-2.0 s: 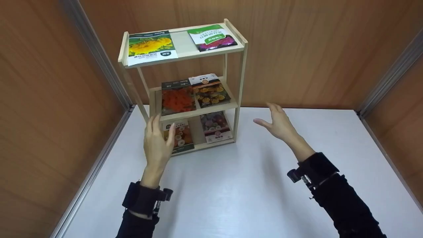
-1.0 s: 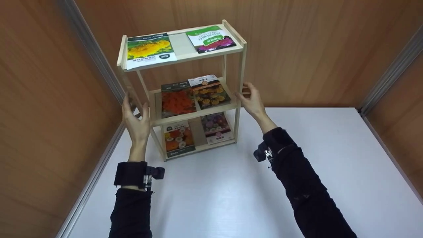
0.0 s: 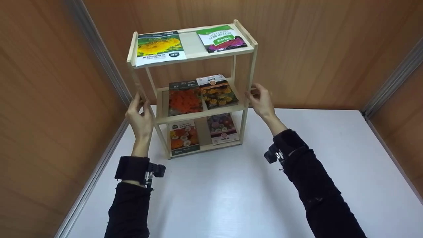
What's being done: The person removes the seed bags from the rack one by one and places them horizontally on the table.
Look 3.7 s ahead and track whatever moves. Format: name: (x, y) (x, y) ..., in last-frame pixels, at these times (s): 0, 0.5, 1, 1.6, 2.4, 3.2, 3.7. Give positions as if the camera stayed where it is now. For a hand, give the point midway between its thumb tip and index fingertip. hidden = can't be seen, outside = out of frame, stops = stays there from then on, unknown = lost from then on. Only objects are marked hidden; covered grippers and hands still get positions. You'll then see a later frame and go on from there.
left hand: (141, 95) (141, 95) (141, 96) (141, 96) (141, 96) (137, 105) (132, 92)
right hand: (243, 89) (244, 90) (243, 90) (244, 91) (242, 91) (247, 94) (233, 87)

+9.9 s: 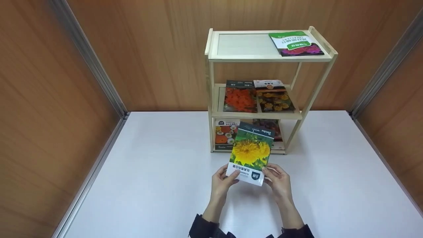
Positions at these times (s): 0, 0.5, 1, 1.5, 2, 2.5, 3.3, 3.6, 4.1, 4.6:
yellow sunflower seed packet: (251, 153) (250, 155) (251, 158) (252, 174) (251, 175) (251, 167) (246, 169) (248, 177) (254, 187) (252, 180)
left hand: (233, 167) (240, 172) (238, 174) (235, 185) (230, 181) (240, 179) (235, 176) (236, 180) (239, 185) (232, 183)
right hand: (260, 167) (257, 170) (258, 171) (272, 170) (270, 175) (268, 176) (259, 181) (264, 182) (264, 188) (261, 185)

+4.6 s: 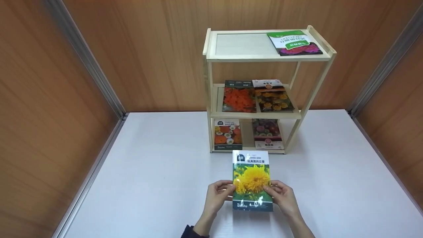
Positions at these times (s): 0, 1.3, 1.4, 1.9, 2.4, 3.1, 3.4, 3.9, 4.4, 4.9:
yellow sunflower seed packet: (252, 180) (204, 185) (199, 185) (184, 182) (173, 183) stops
left hand: (231, 184) (186, 191) (181, 191) (165, 187) (154, 186) (150, 185) (155, 179) (178, 163) (198, 142) (228, 110)
right hand: (261, 185) (214, 189) (209, 188) (194, 185) (186, 185) (178, 185) (185, 183) (209, 171) (241, 146) (272, 109)

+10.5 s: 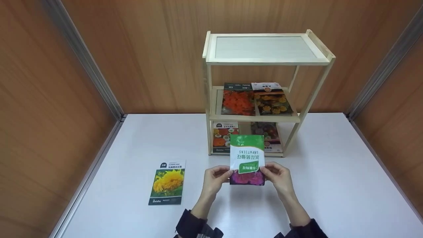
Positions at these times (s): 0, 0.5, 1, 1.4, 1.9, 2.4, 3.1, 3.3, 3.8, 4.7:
green and white impatiens seed packet: (247, 159) (243, 172) (245, 169) (242, 166) (243, 171) (246, 186) (242, 172) (238, 170) (238, 172) (250, 191)
left hand: (229, 170) (226, 183) (229, 180) (232, 181) (229, 184) (226, 191) (228, 180) (232, 181) (230, 181) (235, 192)
right hand: (259, 168) (254, 180) (254, 179) (251, 177) (251, 180) (262, 179) (258, 178) (254, 178) (250, 183) (259, 193)

